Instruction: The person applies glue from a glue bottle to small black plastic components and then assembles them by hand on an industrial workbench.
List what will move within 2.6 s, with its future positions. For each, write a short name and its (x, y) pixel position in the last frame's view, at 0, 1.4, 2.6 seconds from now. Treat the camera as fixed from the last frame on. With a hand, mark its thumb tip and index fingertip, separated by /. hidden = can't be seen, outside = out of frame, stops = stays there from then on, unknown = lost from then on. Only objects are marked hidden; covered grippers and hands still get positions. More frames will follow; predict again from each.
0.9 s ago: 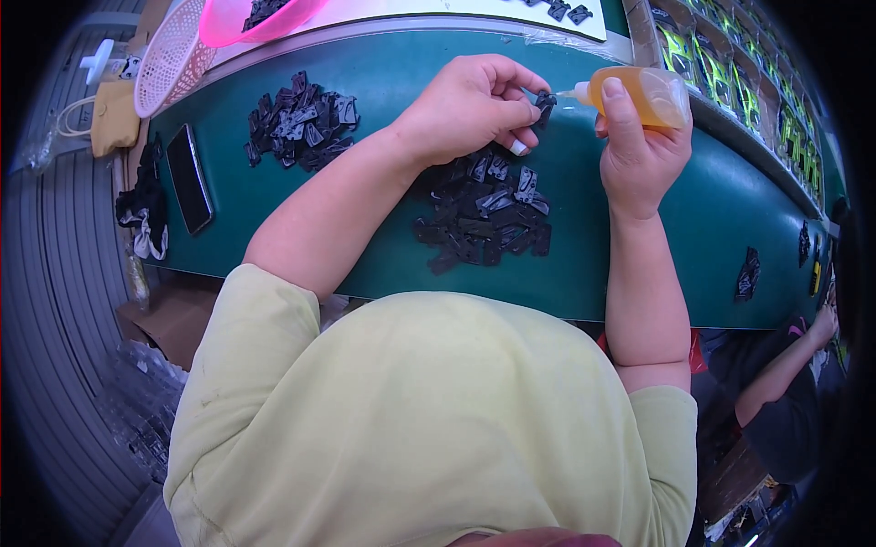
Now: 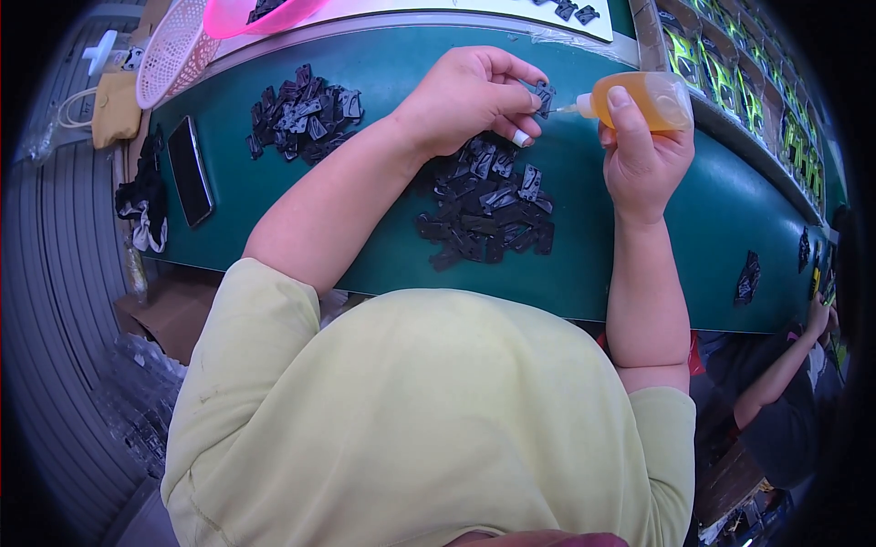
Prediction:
amber glue bottle: (638, 103) (645, 108) (607, 108)
small black plastic component: (539, 98) (506, 113) (511, 120)
left hand: (537, 102)/(538, 85) (502, 119)/(488, 112) (508, 117)/(511, 104)
right hand: (618, 97)/(629, 81) (630, 96)/(633, 86) (580, 109)/(594, 86)

